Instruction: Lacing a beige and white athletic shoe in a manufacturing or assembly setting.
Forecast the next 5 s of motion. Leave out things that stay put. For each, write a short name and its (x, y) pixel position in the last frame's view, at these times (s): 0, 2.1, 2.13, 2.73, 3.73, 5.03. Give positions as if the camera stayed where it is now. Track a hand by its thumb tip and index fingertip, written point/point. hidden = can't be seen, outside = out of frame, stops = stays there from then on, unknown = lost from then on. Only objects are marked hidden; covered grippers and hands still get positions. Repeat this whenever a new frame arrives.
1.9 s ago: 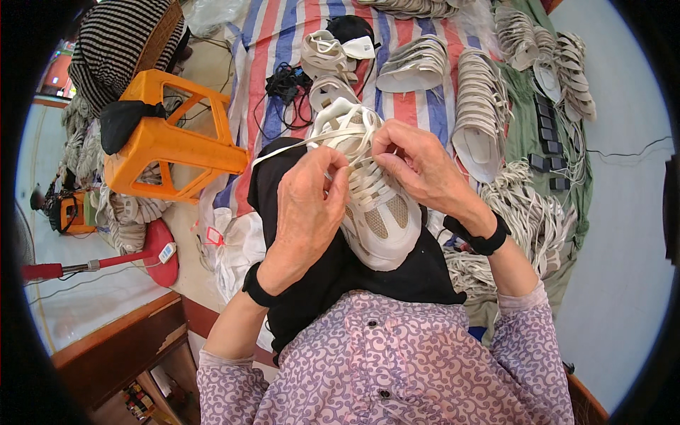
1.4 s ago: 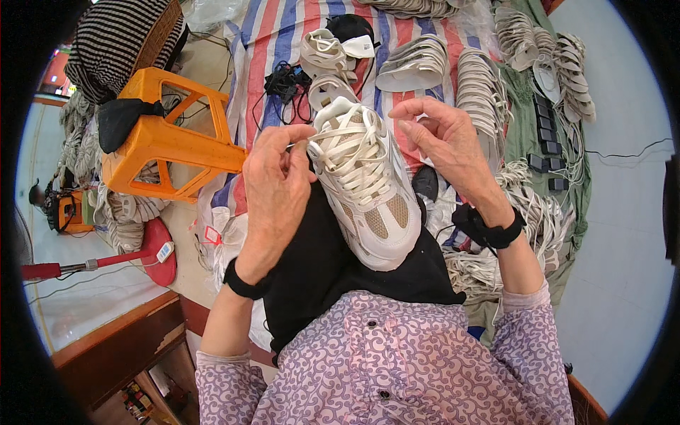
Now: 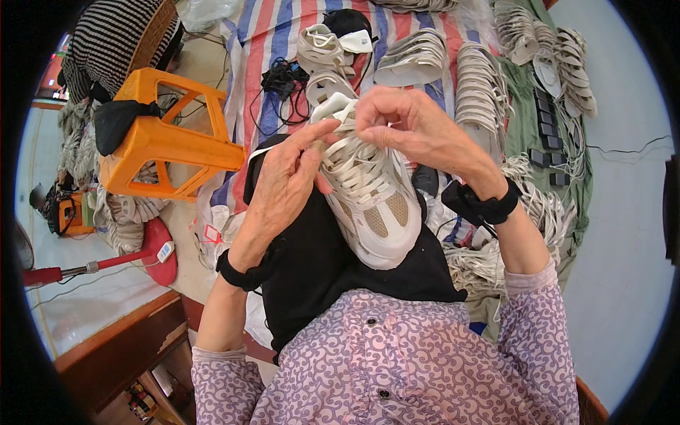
beige and white laced shoe upper: (370, 197) (356, 181) (354, 181) (358, 181) (345, 219) hidden
beige and white Reebok shoe upper: hidden hidden hidden hidden (488, 110) (392, 184)
flat white shoelace: (351, 157) (311, 137) (309, 137) (321, 146) (310, 226) hidden
left hand: (319, 145)/(334, 123) (292, 104)/(301, 105) (292, 105)/(301, 106) (327, 102)/(335, 106) (286, 159)/(305, 138) (333, 111)/(348, 107)
right hand: (364, 140)/(361, 134) (412, 191)/(410, 167) (412, 192)/(411, 168) (415, 193)/(410, 176) (526, 77)/(517, 73) (402, 92)/(391, 105)

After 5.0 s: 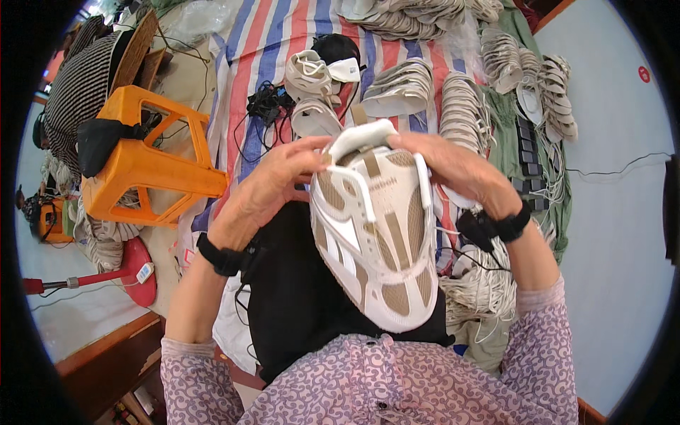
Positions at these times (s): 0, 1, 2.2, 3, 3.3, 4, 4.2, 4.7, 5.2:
beige and white Reebok shoe upper: (380, 228) (369, 227) (365, 230) (362, 230) (363, 230) (354, 236) (353, 229) stops
left hand: (325, 156)/(337, 147) (328, 194)/(324, 152) (321, 213)/(317, 172) (328, 218)/(317, 182) (330, 208)/(317, 177) (311, 203)/(305, 174) (258, 212)/(265, 194) (261, 271)/(266, 264) (253, 269)/(258, 265)
right hand: (395, 138)/(380, 147) (380, 144)/(368, 137) (356, 152)/(350, 145) (365, 161)/(370, 156) (383, 150)/(379, 148) (369, 149)/(359, 145) (434, 171)/(423, 167) (447, 272)/(446, 268) (450, 220)/(449, 218)

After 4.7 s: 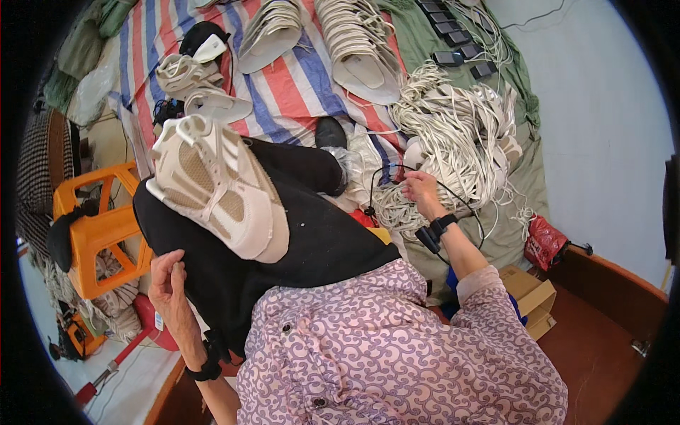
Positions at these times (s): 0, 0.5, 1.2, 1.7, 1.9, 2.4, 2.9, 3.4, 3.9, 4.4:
flat white shoelace: hidden (379, 128) (245, 245) (252, 155) (240, 181) (274, 186) (283, 240) (207, 302) (184, 271) (251, 298)
left hand: (179, 265)/(182, 257) (177, 266)/(181, 260) (218, 255)/(234, 254) (142, 302)/(145, 301) (147, 324)/(149, 323) (153, 337)/(153, 333) (145, 319)/(146, 317) (181, 294)/(173, 295) (128, 328)/(151, 345) (156, 333)/(182, 341)
right hand: (406, 178)/(403, 176) (385, 124)/(384, 123) (253, 231)/(249, 224) (374, 30)/(358, 35) outside (549, 3)/outside (617, 55)/(613, 43) (184, 260)/(194, 263) (330, 99)/(331, 109) (322, 153)/(321, 156)

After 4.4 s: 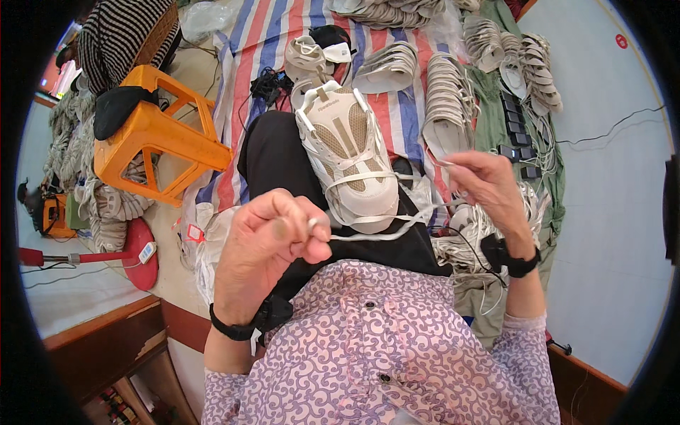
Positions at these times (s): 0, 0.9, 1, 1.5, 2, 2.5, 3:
beige and white Reebok shoe upper: (348, 157) (350, 153) (350, 153) (349, 153) (346, 151) (344, 150) (343, 141)
left hand: (284, 210)/(291, 239) (312, 204)/(322, 206) (312, 204)/(322, 206) (317, 202)/(326, 206) (314, 202)/(325, 205) (314, 201)/(326, 201) (314, 194)/(325, 187)
right hand: (451, 168)/(444, 171) (380, 153)/(379, 153) (379, 153)/(378, 153) (373, 153)/(372, 156) (374, 151)/(366, 142) (366, 151)/(355, 141) (352, 174)/(348, 167)

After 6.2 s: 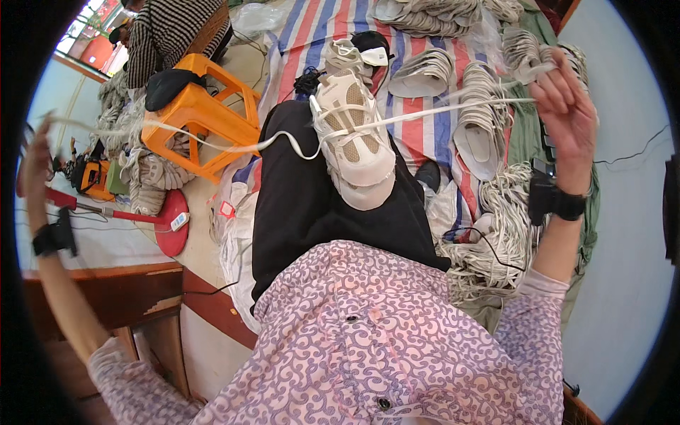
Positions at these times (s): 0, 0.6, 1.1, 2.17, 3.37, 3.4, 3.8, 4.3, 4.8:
beige and white Reebok shoe upper: (354, 135) (375, 138) (371, 142) (365, 129) stops
flat white shoelace: (356, 129) (369, 128) (369, 128) (366, 132) (294, 125) (299, 128) (331, 140) (328, 129) (279, 163)
right hand: (575, 80)/(556, 55) (498, 134)/(490, 125) (374, 82)/(376, 89) (423, 144)/(420, 143) (381, 94)/(389, 98) (391, 95)/(398, 99) (436, 91)/(441, 96) (350, 142)/(350, 139) (371, 138)/(365, 130)

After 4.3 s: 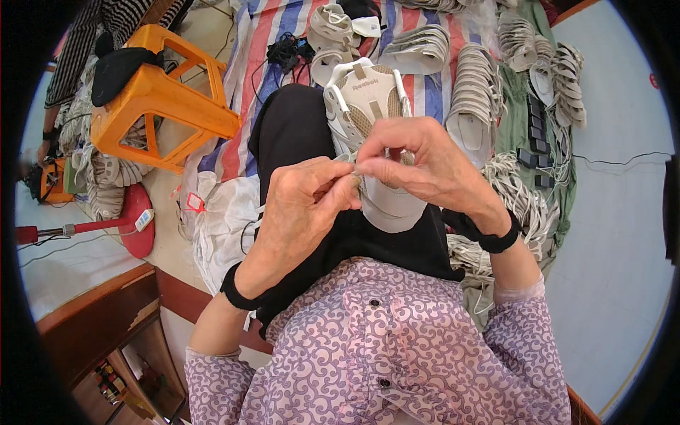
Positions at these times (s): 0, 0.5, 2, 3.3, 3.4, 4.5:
beige and white Reebok shoe upper: (374, 133) (375, 141) (367, 137) (379, 139) (379, 141) (388, 152)
flat white shoelace: (348, 161) (273, 208) (284, 221) (332, 199) (331, 201) hidden
left hand: (351, 183)/(358, 169) (357, 166)/(358, 180) (347, 164)/(335, 176) (366, 186)/(355, 162) (366, 186)/(355, 162) (374, 166)/(365, 152)
right hand: (368, 167)/(366, 160) (385, 152)/(379, 143) (363, 163)/(360, 153) (370, 167)/(365, 160) (370, 167)/(365, 159) (381, 153)/(384, 147)

